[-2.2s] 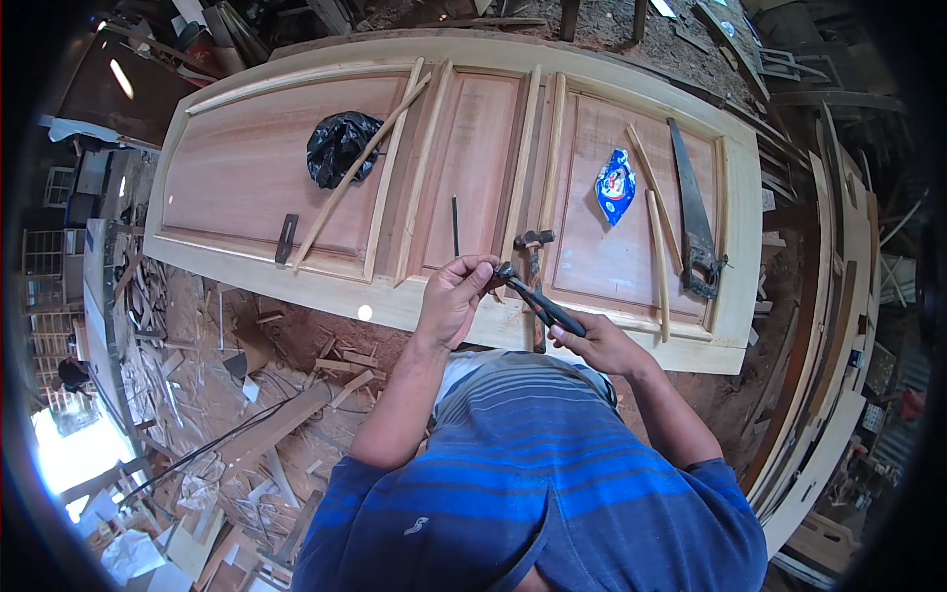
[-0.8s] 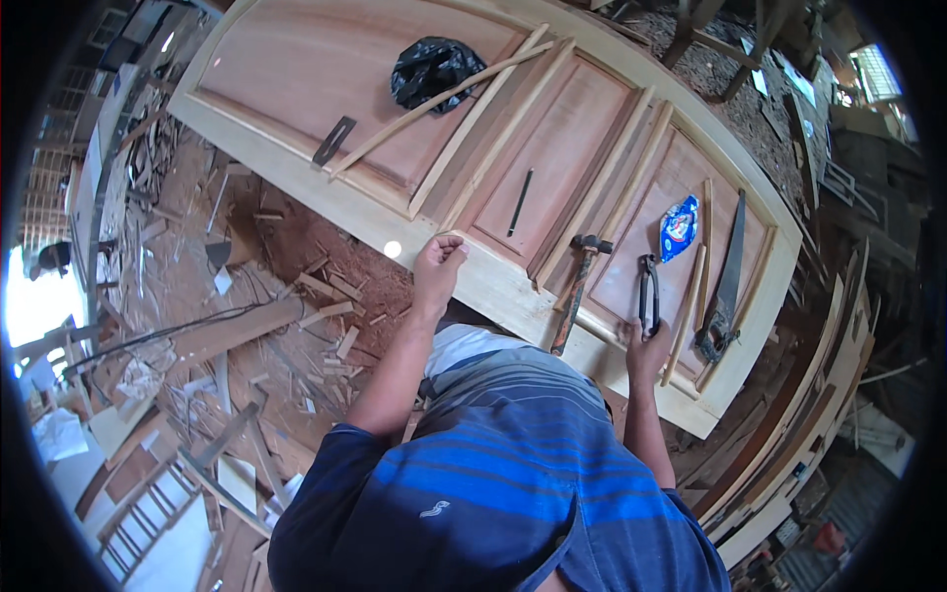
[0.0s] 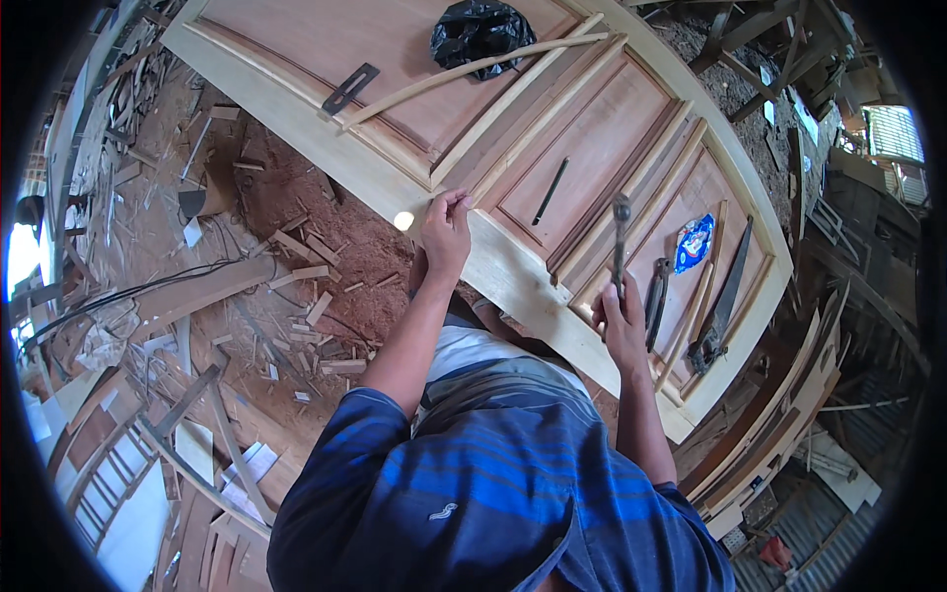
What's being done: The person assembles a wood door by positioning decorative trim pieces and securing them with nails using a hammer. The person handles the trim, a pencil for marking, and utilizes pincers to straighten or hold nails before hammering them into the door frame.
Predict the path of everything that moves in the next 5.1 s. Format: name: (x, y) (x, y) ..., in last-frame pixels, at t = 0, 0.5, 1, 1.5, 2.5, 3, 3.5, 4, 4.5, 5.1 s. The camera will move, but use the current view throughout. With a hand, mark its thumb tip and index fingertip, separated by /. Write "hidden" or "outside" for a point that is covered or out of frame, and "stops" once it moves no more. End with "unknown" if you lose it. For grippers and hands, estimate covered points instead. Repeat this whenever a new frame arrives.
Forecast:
ball-peen hammer: (618, 255) (533, 225) (520, 214) (517, 215) (518, 226) (511, 221) (518, 215) (511, 218) (520, 223) (543, 227)
right hand: (609, 284)/(605, 268) (548, 261)/(548, 246) (526, 251)/(534, 230) (525, 252)/(533, 229) (530, 260)/(536, 236) (527, 253)/(534, 231) (531, 254)/(538, 236) (529, 251)/(536, 230) (532, 252)/(538, 231) (550, 262)/(558, 244)

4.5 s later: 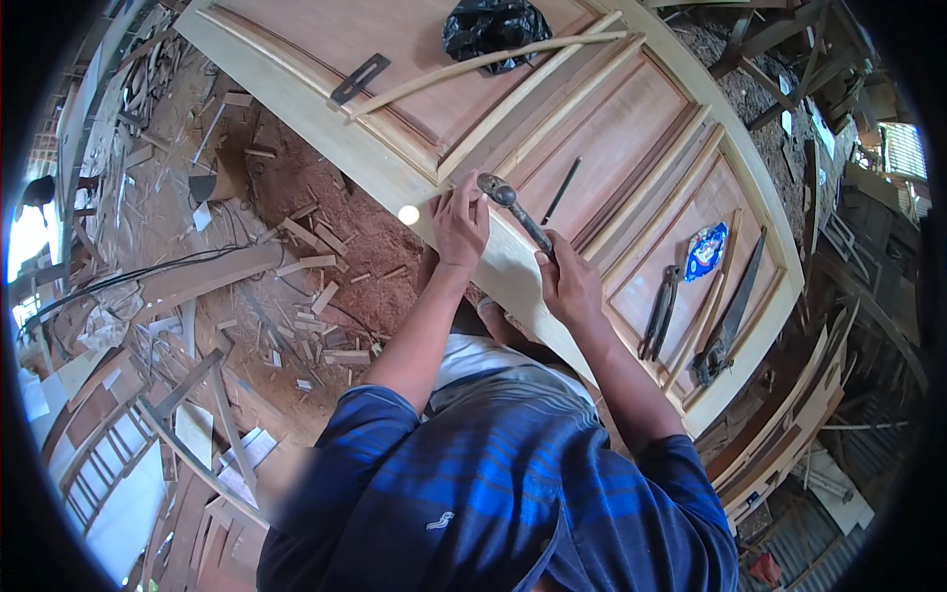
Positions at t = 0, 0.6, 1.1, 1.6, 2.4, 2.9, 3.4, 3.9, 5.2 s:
ball-peen hammer: (525, 222) (547, 228) (518, 215) (531, 212) (527, 211) (545, 217) (518, 213) (519, 217) (622, 258)
left hand: (482, 196)/(473, 168) (478, 206)/(470, 191) (486, 202)/(470, 181) (482, 208)/(449, 156) (484, 203)/(452, 154) (483, 204)/(452, 155) (483, 205)/(452, 156) (482, 204)/(451, 154) (482, 200)/(451, 146)
right hand: (537, 252)/(545, 231) (556, 264)/(565, 245) (537, 250)/(544, 229) (547, 247)/(552, 225) (544, 247)/(550, 223) (549, 253)/(553, 228) (544, 247)/(546, 224) (537, 249)/(545, 231) (613, 295)/(629, 279)

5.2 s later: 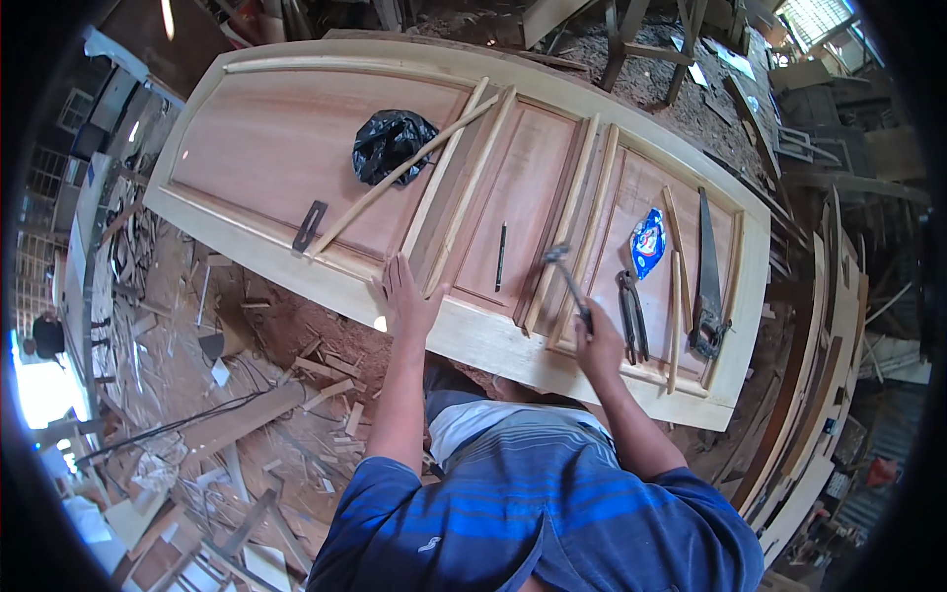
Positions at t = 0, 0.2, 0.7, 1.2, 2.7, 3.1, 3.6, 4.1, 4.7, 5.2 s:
ball-peen hammer: (571, 286) (610, 297) (495, 275) (482, 261) (550, 337) (565, 317) (569, 315) (527, 297) (464, 278) (463, 286)
left hand: (440, 288)/(397, 255) (438, 278)/(403, 245) (444, 277)/(405, 244) (450, 266)/(417, 234) (429, 263)/(449, 255) (429, 253)/(457, 233) (424, 286)/(444, 243) (440, 287)/(438, 233) (447, 287)/(435, 226) (448, 285)/(435, 226)
right hand: (577, 320)/(586, 300) (612, 328)/(624, 311) (514, 305)/(515, 278) (498, 291)/(500, 266) (529, 352)/(526, 351) (543, 337)/(539, 338) (550, 333)/(545, 335) (519, 329)/(534, 313) (463, 311)/(479, 280) (457, 320)/(473, 292)

